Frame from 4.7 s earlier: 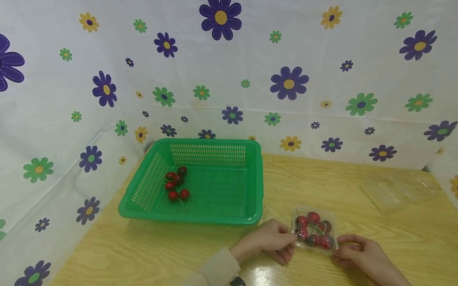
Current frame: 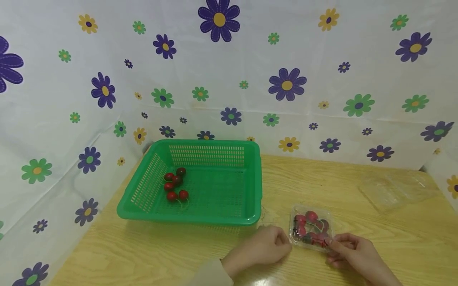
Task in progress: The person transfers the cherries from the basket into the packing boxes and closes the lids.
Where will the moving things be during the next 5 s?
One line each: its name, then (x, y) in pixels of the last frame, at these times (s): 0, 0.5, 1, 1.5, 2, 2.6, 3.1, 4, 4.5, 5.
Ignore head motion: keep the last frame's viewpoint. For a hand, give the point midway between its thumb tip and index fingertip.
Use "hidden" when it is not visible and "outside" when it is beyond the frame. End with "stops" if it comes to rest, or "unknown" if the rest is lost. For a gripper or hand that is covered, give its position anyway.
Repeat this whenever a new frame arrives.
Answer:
clear plastic box filled with cherries: (311, 228) (309, 226) (308, 217) (310, 202) (314, 184) (316, 172) stops
clear hinged plastic packing box: (396, 191) (396, 191) (396, 191) (396, 191) (396, 191) (396, 191) (402, 194) (396, 200) (365, 215) (352, 232)
left hand: (279, 242) (270, 247) (271, 251) (281, 257) (246, 222) (231, 219) stops
right hand: (315, 235) (316, 232) (318, 220) (318, 205) (320, 190) (332, 183) (380, 198) (385, 210) (363, 230) (355, 251)

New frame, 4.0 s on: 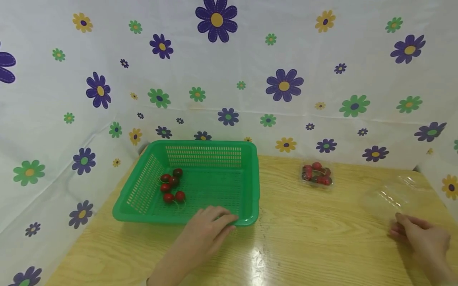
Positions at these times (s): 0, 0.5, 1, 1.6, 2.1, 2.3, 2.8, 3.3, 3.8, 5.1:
clear hinged plastic packing box: (391, 199) (361, 214) (348, 231) (331, 227) (330, 229) (329, 231) (324, 234) (323, 233) (320, 230) (320, 230)
left hand: (229, 219) (229, 219) (229, 219) (228, 219) (228, 220) (228, 219) (213, 209) (180, 188) (184, 192) (174, 208)
right hand: (380, 209) (359, 229) (352, 250) (335, 241) (335, 238) (334, 241) (329, 242) (328, 240) (325, 236) (325, 235)

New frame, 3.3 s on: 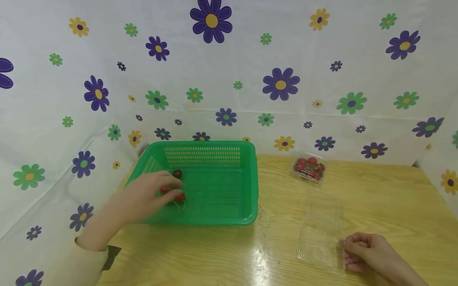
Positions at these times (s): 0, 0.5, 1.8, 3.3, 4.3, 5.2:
pair of red cherries with joined stems: (177, 198) hidden (180, 200) (194, 186) (210, 194) (223, 200)
left hand: (178, 189) (183, 192) (173, 209) (186, 179) (201, 185) (213, 190)

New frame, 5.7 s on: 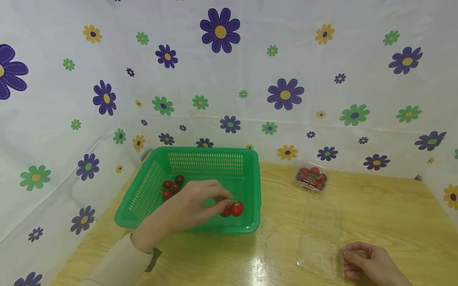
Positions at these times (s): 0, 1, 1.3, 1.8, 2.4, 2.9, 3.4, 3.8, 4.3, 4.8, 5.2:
pair of red cherries with joined stems: (232, 210) (262, 231) (277, 245) (294, 259) (319, 263) (329, 258) (324, 258) (327, 260) (322, 255) stops
left hand: (222, 201) (252, 220) (265, 232) (281, 242) (303, 245) (311, 240) (305, 235) (308, 237) (308, 241) (284, 231) (233, 204)

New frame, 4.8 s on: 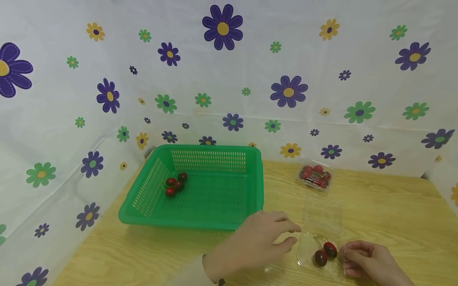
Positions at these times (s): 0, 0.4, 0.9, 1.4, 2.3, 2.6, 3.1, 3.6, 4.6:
pair of dark red cherries: (175, 189) (175, 189) (175, 189) (175, 189) (184, 196) (183, 193) (185, 195) (182, 201) (182, 210)
left hand: (287, 230) (235, 202) (188, 168) (176, 170) (176, 181) (172, 184) (178, 193) stops

